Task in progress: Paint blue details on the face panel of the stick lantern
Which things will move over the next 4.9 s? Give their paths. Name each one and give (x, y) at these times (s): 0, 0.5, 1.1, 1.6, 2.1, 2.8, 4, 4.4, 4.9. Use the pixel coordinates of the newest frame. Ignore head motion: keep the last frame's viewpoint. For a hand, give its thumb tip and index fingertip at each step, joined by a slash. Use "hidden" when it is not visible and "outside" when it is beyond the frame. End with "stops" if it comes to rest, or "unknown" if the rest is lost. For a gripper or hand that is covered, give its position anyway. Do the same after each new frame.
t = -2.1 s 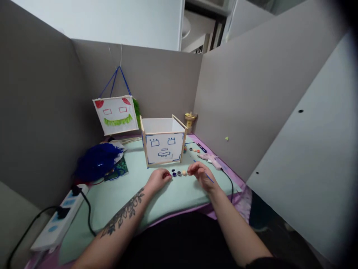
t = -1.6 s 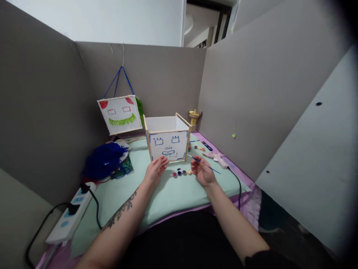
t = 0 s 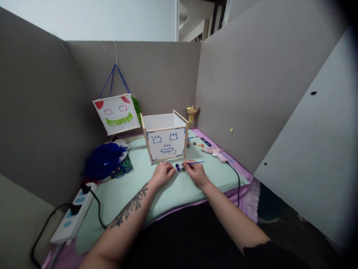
stick lantern with blue face drawings: (165, 140) (165, 140) (165, 140) (165, 140) (165, 140) (165, 140) (167, 132) stops
thin blue paintbrush: (192, 164) (189, 164) (189, 164) (189, 163) (189, 164) (201, 161) (177, 157) (174, 162) (172, 163)
left hand: (176, 169)/(176, 170) (176, 170)/(176, 171) (176, 170)/(176, 172) (176, 171)/(176, 172) (176, 171)/(176, 172) (155, 160)/(153, 156) (160, 158)/(159, 160) stops
right hand: (185, 164)/(182, 165) (183, 165)/(179, 166) (183, 165)/(180, 165) (183, 165)/(180, 166) (183, 165)/(180, 167) (191, 160)/(189, 161) (172, 154)/(168, 152) (168, 160)/(163, 155) (166, 160)/(161, 154)

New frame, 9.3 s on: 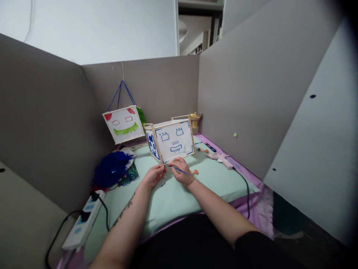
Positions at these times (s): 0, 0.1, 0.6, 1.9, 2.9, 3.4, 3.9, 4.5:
thin blue paintbrush: (178, 169) (177, 168) (178, 169) (190, 168) (189, 163) (178, 170) stops
right hand: (172, 167)/(167, 166) (172, 167)/(167, 165) (172, 167)/(167, 166) (186, 169)/(185, 172) (179, 164)/(177, 163) (173, 168)/(170, 167) stops

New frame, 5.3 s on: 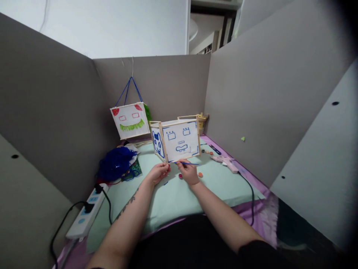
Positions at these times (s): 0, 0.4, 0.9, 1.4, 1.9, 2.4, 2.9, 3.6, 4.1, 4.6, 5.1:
thin blue paintbrush: (186, 163) (189, 162) (188, 161) (187, 161) (187, 161) (187, 161) (200, 163) (197, 165) (191, 166) (197, 167) (191, 166)
right hand: (178, 162)/(177, 164) (181, 162)/(179, 162) (182, 161)/(180, 162) (181, 161)/(180, 162) (180, 161)/(179, 163) (180, 161)/(179, 163) (194, 161)/(190, 160) (191, 166)/(190, 170) (187, 167)/(186, 171) (190, 166)/(188, 167) (184, 165)/(182, 164)

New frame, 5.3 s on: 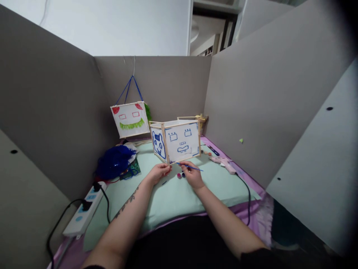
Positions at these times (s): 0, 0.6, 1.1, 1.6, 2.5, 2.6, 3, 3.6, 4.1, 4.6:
thin blue paintbrush: (189, 167) (186, 169) (185, 169) (184, 169) (188, 166) (188, 165) (189, 165) (198, 163) (194, 162) (197, 167)
right hand: (182, 165)/(180, 164) (180, 167)/(178, 163) (180, 167)/(176, 163) (180, 169)/(177, 165) (183, 165)/(179, 163) (182, 165)/(179, 163) (184, 164)/(181, 162) (192, 161)/(189, 161) (188, 161)/(185, 161) (193, 167)/(191, 170)

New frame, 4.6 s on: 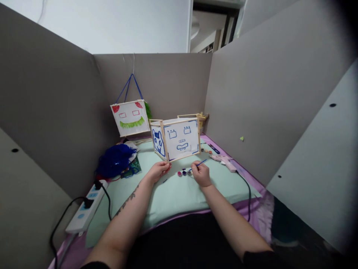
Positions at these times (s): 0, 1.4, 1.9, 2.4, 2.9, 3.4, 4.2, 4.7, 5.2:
right hand: (193, 165)/(192, 169) (189, 165)/(187, 169) (198, 162)/(194, 160) (192, 162)/(188, 157) stops

